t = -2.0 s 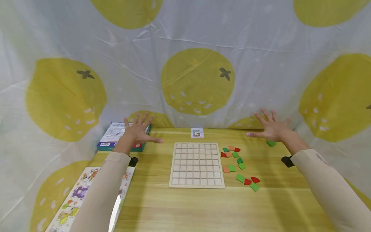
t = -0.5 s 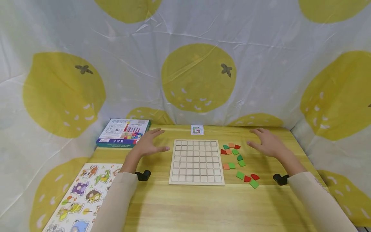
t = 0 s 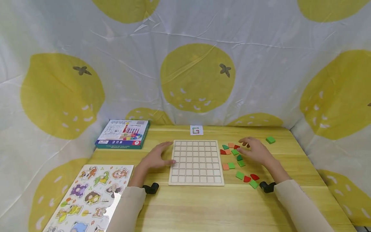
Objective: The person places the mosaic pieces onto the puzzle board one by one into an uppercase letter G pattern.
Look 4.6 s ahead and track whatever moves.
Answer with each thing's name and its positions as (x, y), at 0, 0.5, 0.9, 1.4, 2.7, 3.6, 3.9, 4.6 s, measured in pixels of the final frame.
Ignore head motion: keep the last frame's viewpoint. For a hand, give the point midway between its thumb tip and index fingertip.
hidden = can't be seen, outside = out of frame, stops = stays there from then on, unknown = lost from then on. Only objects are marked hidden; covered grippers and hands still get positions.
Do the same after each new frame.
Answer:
dark green quarter-circle tile: (225, 147) (225, 147) (225, 147) (225, 147) (213, 144) (192, 146) (187, 146) (183, 148)
right hand: (235, 146) (225, 147) (222, 148) (223, 149) (211, 146) (189, 147) (184, 148) (180, 149)

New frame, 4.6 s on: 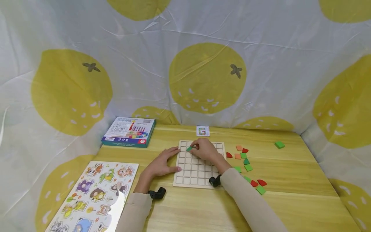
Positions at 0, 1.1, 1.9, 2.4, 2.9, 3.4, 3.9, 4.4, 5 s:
light green square tile: (243, 155) (243, 155) (243, 155) (245, 156) (250, 155) (250, 156) (247, 152) (235, 148) (217, 148)
right hand: (186, 150) (207, 149) (238, 153) (243, 156) (249, 156) (248, 157) (245, 154) (233, 150) (215, 150)

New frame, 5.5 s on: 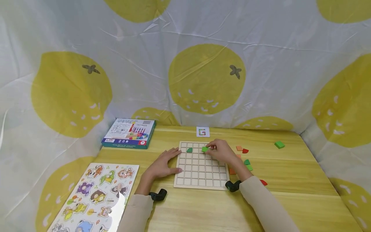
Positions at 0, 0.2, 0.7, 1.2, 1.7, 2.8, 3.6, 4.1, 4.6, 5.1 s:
light green square tile: (205, 150) (201, 149) (196, 150) stops
orange square tile: (239, 156) (239, 156) (239, 156) (239, 156) (239, 156) hidden (238, 157) (238, 157) (237, 154) (229, 150)
right hand: (202, 151) (198, 151) (193, 151) (192, 151) (193, 150) (229, 154) (236, 157) (236, 158) (234, 155) (226, 152)

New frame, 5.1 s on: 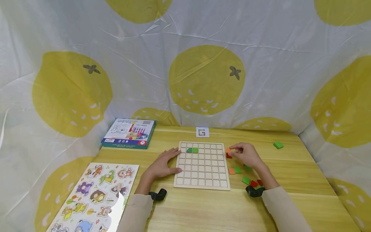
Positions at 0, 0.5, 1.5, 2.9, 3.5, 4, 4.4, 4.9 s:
orange square tile: (228, 150) (218, 150) (202, 150) stops
right hand: (226, 153) (214, 152) (199, 151) (200, 151) (217, 154) (234, 156) (242, 159) (246, 160)

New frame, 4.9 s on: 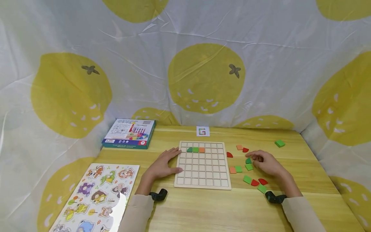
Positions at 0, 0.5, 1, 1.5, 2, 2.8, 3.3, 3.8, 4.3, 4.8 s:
dark green quarter-circle tile: (248, 161) (246, 161) (243, 160) (242, 156) (235, 151) (215, 148) (209, 149) stops
right hand: (246, 159) (243, 161) (240, 162) (238, 158) (231, 153) (210, 150) (204, 151) (203, 151) (204, 151) (207, 152)

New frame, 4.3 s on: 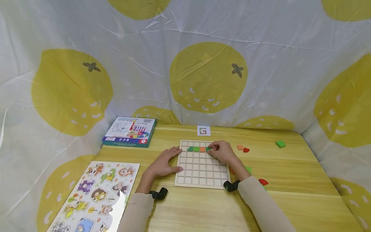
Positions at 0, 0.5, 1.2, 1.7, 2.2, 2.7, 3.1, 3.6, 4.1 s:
light green square tile: (239, 169) (239, 169) (239, 169) (239, 169) (240, 169) (240, 167) (234, 161) (220, 155) (205, 154)
right hand: (204, 151) (208, 151) (227, 158) (235, 164) (237, 170) (237, 169) (232, 164) (217, 158) (202, 156)

